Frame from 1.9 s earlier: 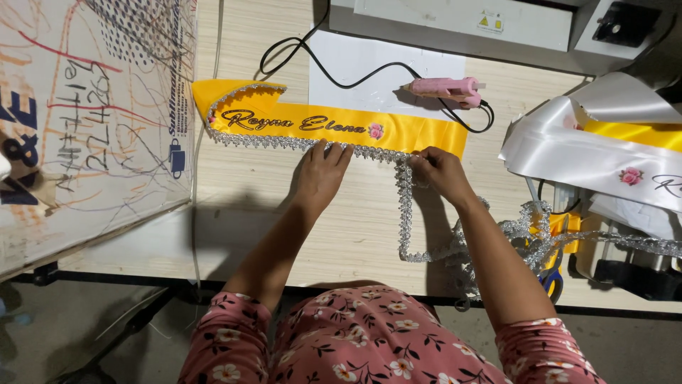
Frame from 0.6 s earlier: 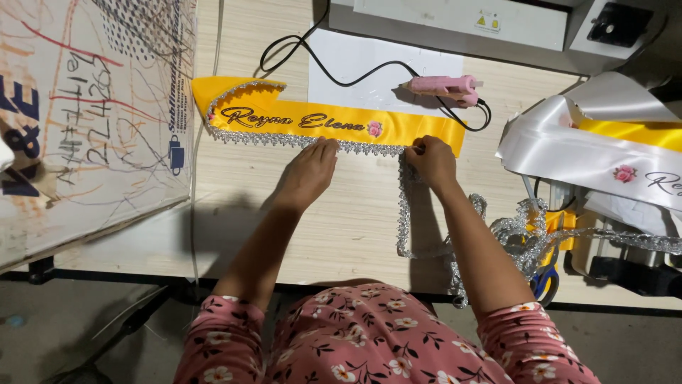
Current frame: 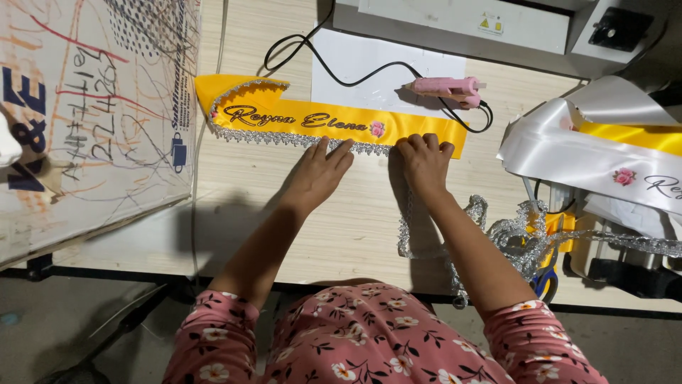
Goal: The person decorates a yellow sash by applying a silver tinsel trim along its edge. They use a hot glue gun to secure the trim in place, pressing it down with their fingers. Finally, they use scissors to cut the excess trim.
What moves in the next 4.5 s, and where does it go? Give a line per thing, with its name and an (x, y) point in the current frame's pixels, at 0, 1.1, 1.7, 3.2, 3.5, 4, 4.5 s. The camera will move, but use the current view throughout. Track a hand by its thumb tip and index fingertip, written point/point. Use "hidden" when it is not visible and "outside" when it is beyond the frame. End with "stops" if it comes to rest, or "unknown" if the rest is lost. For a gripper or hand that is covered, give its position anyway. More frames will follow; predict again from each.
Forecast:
yellow printed satin sash: (326, 121) (327, 121) (328, 120) (329, 122) (329, 121) (326, 113) (287, 119)
silver tinsel trim: (404, 171) (428, 155) (431, 154) (434, 163) (435, 161) (411, 141) (406, 148)
left hand: (334, 167)/(348, 151) (347, 174)/(358, 160) (344, 171)/(354, 158) (363, 178)/(368, 161) (360, 169)/(363, 150) (238, 112)/(229, 99) (162, 105)/(151, 82)
right hand: (408, 152)/(401, 145) (399, 169)/(388, 147) (399, 165)/(397, 145) (385, 171)/(389, 156) (386, 167)/(390, 152) (418, 145)/(416, 135) (420, 142)/(421, 139)

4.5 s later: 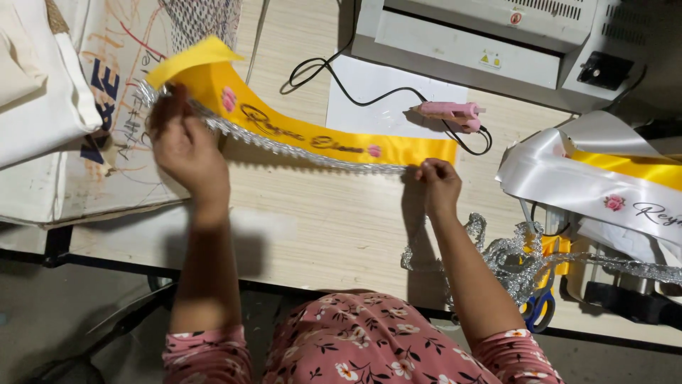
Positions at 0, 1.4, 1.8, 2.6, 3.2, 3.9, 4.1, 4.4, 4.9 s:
yellow printed satin sash: (304, 135) (315, 153) (319, 153) (320, 157) stops
silver tinsel trim: (413, 169) (425, 173) (431, 178) (433, 177) (434, 178) (430, 178) (431, 179) stops
left hand: (194, 115)/(187, 94) (229, 168)/(212, 150) (344, 200)/(347, 185) (362, 204)/(359, 179) (364, 200)/(362, 178) (347, 189)/(353, 177) (344, 189)/(351, 178) (329, 180)/(332, 173) (344, 192)/(350, 176)
right hand: (425, 164)/(426, 162) (449, 166)/(460, 163) (373, 196)/(370, 186) (366, 193)/(368, 180) (370, 191)/(370, 179) (364, 192)/(370, 192) (362, 190)/(364, 176) (363, 194)/(366, 172) (361, 194)/(367, 171)

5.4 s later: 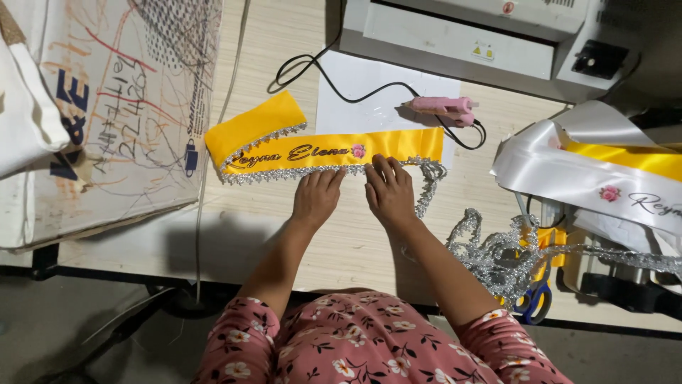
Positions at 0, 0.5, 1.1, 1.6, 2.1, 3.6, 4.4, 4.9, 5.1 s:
silver tinsel trim: (429, 167) (430, 170) (434, 185) (430, 188) (437, 182) (396, 229) stops
pink hot glue gun: (442, 107) (442, 107) (442, 107) (442, 107) (442, 107) (442, 107) (442, 86) (566, 67) (510, 100)
left hand: (336, 184)/(342, 168) (353, 183)/(353, 179) (376, 188)/(384, 173) (378, 181)/(383, 173) (375, 182)/(380, 174) (379, 168)/(369, 168) (377, 169)/(371, 162) stops
right hand: (368, 186)/(367, 166) (435, 178)/(446, 178) (443, 179)/(438, 183) (446, 184)/(443, 192) (452, 188)/(456, 186) (455, 124)/(482, 111) (449, 102)/(460, 93) (549, 87)/(554, 61) (502, 127)/(494, 111)

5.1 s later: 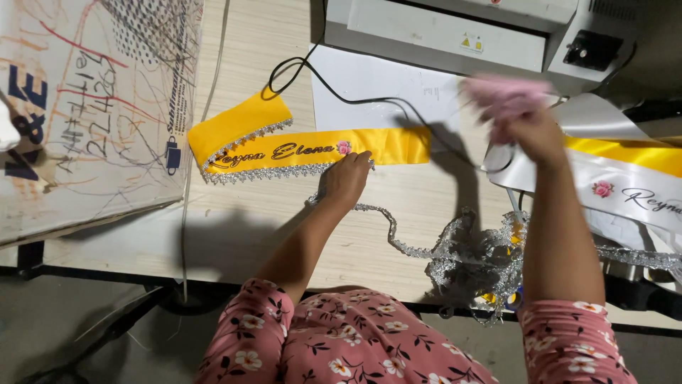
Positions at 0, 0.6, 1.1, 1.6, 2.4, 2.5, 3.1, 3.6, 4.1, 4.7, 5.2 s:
pink hot glue gun: (505, 96) (412, 150) (404, 149) (407, 149) (430, 146) (434, 145) (445, 147) (452, 148) (456, 147) (453, 119) (461, 118)
left hand: (368, 166)/(368, 155) (366, 165)/(367, 152) (366, 165)/(366, 152) (365, 165)/(366, 152) (366, 165)/(367, 151) (366, 165)/(369, 150) (363, 167)/(371, 153) (365, 168)/(371, 155) (364, 169)/(370, 154) (360, 177)/(364, 162) (361, 178)/(364, 167)
right hand: (497, 123)/(489, 106) (416, 162)/(418, 154) (409, 161)/(417, 151) (409, 161)/(420, 149) (434, 159)/(441, 149) (438, 159)/(445, 148) (448, 158)/(460, 146) (455, 162)/(464, 148) (458, 163)/(469, 145) (455, 137)/(467, 111) (375, 167)/(372, 140)

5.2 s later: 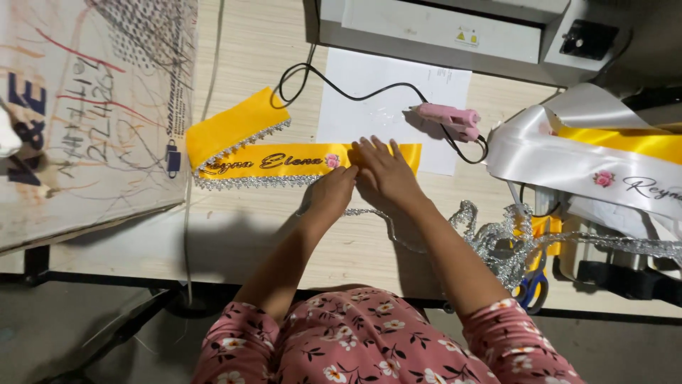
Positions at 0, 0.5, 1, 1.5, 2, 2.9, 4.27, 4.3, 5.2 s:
silver tinsel trim: (390, 229) (388, 229) (411, 247) (416, 188) (418, 179) (414, 171) (401, 170) stops
left hand: (354, 181)/(357, 169) (351, 182)/(354, 168) (358, 179)/(356, 173) (350, 189)/(360, 174) (350, 187)/(361, 170) (348, 186)/(359, 169) (355, 186)/(372, 166) stops
right hand: (368, 169)/(364, 142) (422, 171)/(429, 153) (352, 220)/(355, 216) (466, 200)/(462, 200) (434, 186)/(433, 177) (422, 169)/(432, 168) (428, 162)/(427, 154) (428, 162)/(424, 154) (418, 176)/(417, 158)

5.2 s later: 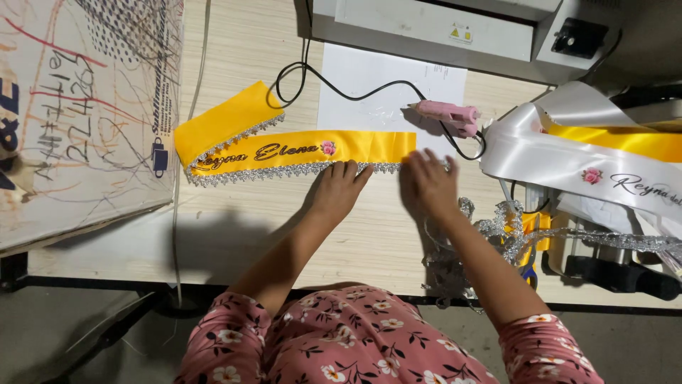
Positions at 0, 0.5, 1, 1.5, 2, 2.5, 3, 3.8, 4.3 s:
silver tinsel trim: (397, 167) (426, 167) (436, 169) (437, 171) (439, 170) (420, 168) (442, 160) stops
left hand: (352, 184)/(369, 164) (345, 185)/(354, 163) (336, 196)/(340, 178) (328, 198)/(336, 179) (327, 197)/(335, 177) (330, 195)/(337, 175) (334, 197)/(337, 174) stops
right hand: (413, 173)/(413, 155) (388, 187)/(389, 165) (397, 190)/(397, 167) (404, 190)/(402, 170) (407, 188)/(402, 168) (432, 172)/(428, 149) (420, 186)/(418, 166) stops

